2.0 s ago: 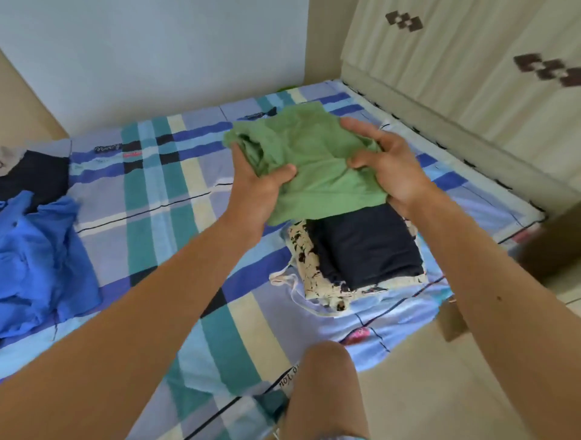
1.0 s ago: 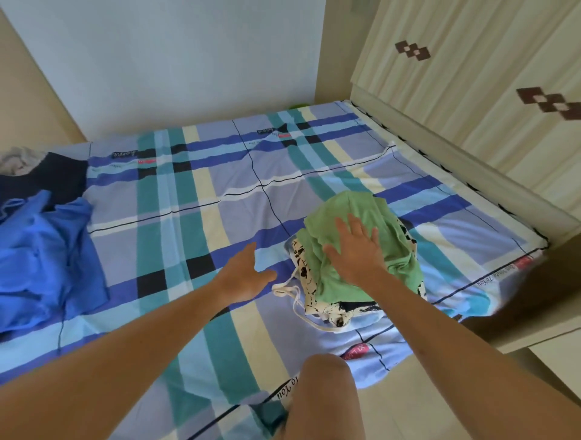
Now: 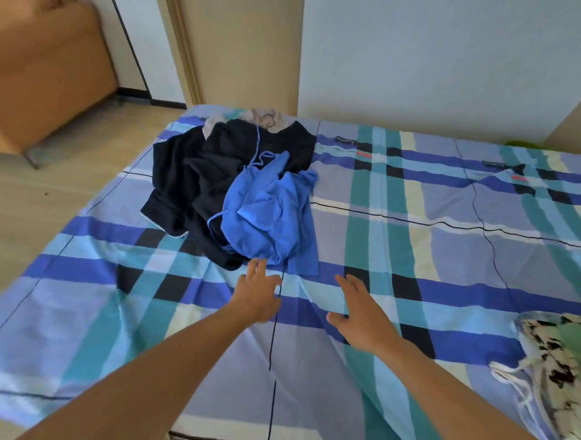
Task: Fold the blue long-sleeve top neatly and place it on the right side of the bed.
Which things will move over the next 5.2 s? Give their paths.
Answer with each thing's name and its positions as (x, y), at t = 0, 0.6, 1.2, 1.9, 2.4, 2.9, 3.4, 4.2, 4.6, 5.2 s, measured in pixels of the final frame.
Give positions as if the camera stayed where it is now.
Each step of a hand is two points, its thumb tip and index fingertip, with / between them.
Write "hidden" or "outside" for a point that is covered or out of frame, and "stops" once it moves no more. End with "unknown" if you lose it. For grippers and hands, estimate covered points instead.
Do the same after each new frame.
blue long-sleeve top: (270, 216) (277, 228) (314, 356) (361, 395) (350, 418) (316, 389) (337, 399) (329, 375) (339, 419) (329, 405)
left hand: (278, 295)/(279, 277) (307, 286)/(305, 282) (311, 413)/(321, 421) outside outside (263, 390)/(260, 375) outside/(320, 363) outside outside/(318, 433) (348, 439)/(344, 424)
right hand: (329, 311)/(337, 273) (338, 290)/(341, 284) (346, 438)/(342, 417) outside outside outside outside/(397, 436) outside outside outside

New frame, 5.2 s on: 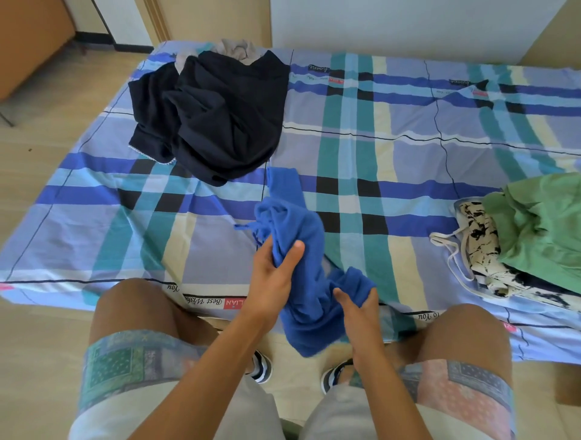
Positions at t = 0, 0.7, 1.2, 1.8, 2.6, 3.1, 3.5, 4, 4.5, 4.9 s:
blue long-sleeve top: (304, 268) (333, 250) (341, 181) (330, 186) (342, 154) (312, 197) (353, 186) (275, 218) (305, 203) (320, 208)
left hand: (301, 240)/(301, 239) (329, 236)/(345, 222) (299, 84)/(239, 4) (282, 77)/(277, 49) (305, 109)/(316, 121) (321, 79)/(346, 118) (321, 184)/(317, 192) (341, 68)/(314, 128) (285, 123)/(279, 113) (206, 123)/(227, 114)
right hand: (333, 286)/(352, 277) (347, 248)/(348, 243) (379, 95)/(386, 152) (396, 101)/(380, 116) (412, 85)/(426, 22) (368, 127)/(361, 129) (461, 50)/(454, 52) (320, 195)/(314, 132) (383, 87)/(389, 114) (389, 74)/(424, 89)

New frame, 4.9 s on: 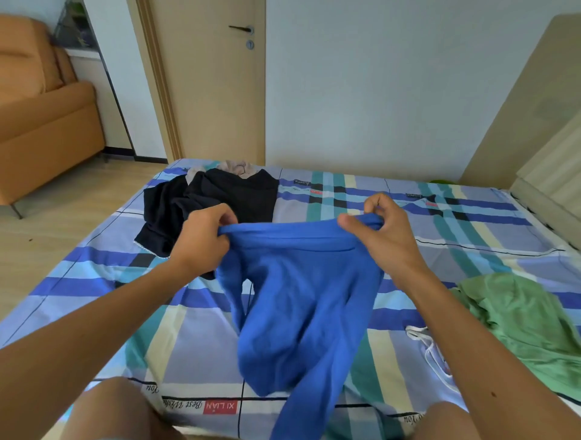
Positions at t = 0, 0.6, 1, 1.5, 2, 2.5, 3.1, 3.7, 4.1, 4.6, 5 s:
blue long-sleeve top: (300, 304) (299, 296) (303, 290) (300, 313) (291, 321) (293, 279) (274, 236) (285, 281) (284, 311) stops
left hand: (215, 236)/(232, 230) (225, 198)/(225, 202) (230, 183)/(229, 198) (220, 243)/(221, 239) (224, 257)/(200, 265) (183, 191)/(177, 188) (139, 61)/(104, 82) (233, 184)/(222, 173) (237, 354)/(217, 349) (208, 357)/(204, 354) (289, 330)/(282, 312)
right hand: (342, 214)/(367, 222) (388, 210)/(386, 210) (403, 215)/(396, 223) (421, 249)/(404, 244) (371, 299)/(369, 288) (408, 216)/(408, 223) (450, 100)/(449, 130) (352, 192)/(363, 186) (324, 355)/(337, 346) (333, 365)/(339, 366) (352, 363)/(364, 349)

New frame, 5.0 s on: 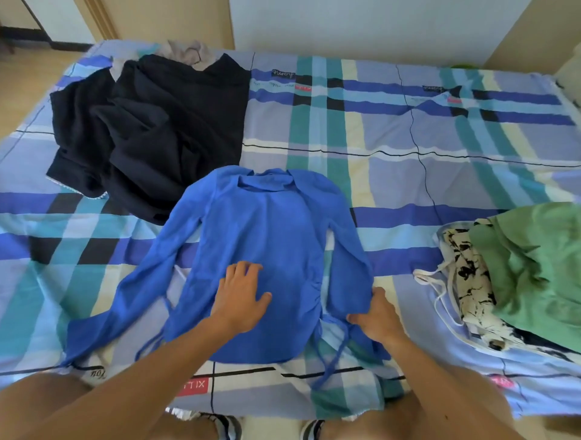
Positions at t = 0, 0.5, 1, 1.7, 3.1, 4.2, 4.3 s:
blue long-sleeve top: (259, 263) (265, 257) (262, 248) (263, 268) (234, 262) (248, 263) (250, 261)
left hand: (269, 290)/(260, 266) (337, 225)/(330, 202) (352, 246)/(347, 213) (284, 246)/(274, 227) (137, 253)/(149, 237) (185, 207)/(174, 200) (186, 197)/(175, 195)
right hand: (347, 319)/(362, 300) (488, 167)/(477, 166) (503, 193)/(493, 186) (295, 179)/(274, 159) (175, 240)/(166, 235) (289, 205)/(308, 207) (298, 195)/(309, 200)

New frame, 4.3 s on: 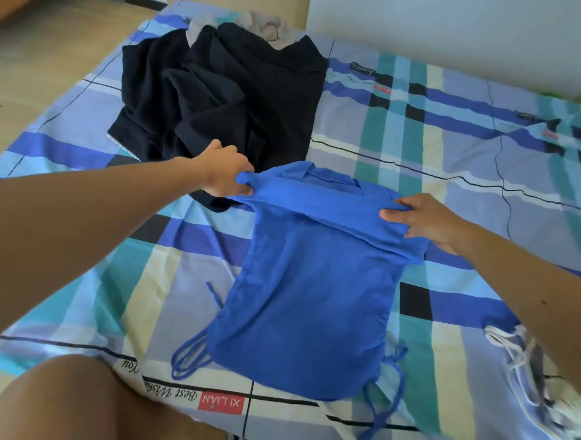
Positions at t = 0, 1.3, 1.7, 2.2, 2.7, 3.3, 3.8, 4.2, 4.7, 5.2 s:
blue long-sleeve top: (309, 277) (334, 260) (323, 309) (322, 312) (317, 307) (340, 357) (335, 359) (282, 353) (287, 341) (298, 351)
left hand: (251, 189)/(238, 184) (314, 179)/(308, 168) (246, 277)/(260, 271) (268, 309)/(278, 280) (262, 295)/(243, 262) (274, 352)/(261, 302) (351, 337)/(352, 342) (264, 289)/(258, 301) (286, 332)/(240, 307) (273, 331)/(274, 327)
right hand: (380, 215)/(388, 223) (414, 203)/(425, 198) (386, 328)/(400, 310) (377, 311)/(410, 288) (353, 317)/(367, 300) (396, 362)/(419, 340) (385, 350)/(416, 313) (271, 361)/(293, 320) (312, 344)/(335, 313) (325, 349)/(340, 304)

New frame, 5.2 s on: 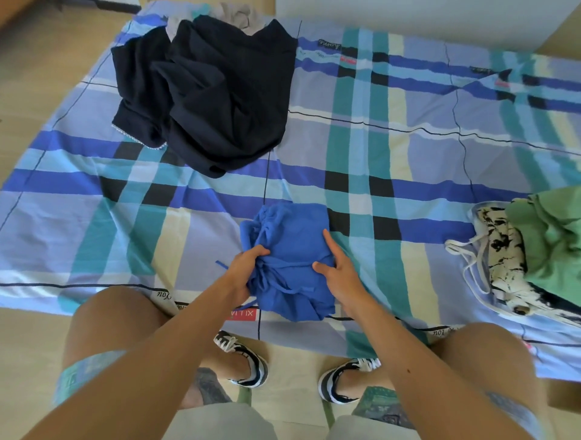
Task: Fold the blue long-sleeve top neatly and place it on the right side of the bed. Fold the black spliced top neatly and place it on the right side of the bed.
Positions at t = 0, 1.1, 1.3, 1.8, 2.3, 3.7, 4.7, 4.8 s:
blue long-sleeve top: (290, 260) outside outside outside outside outside hidden hidden
black top with beige spliced panel: (230, 91) (230, 91) (230, 91) (230, 91) (230, 91) (230, 91) (230, 91) (214, 88)
left hand: (271, 252)/(272, 254) outside outside outside outside (368, 197)/(359, 169) (246, 218)/(229, 193) (246, 218)/(229, 194)
right hand: (313, 263)/(322, 229) outside outside outside outside (468, 217)/(483, 189) (226, 185)/(229, 169) (221, 168)/(230, 161)

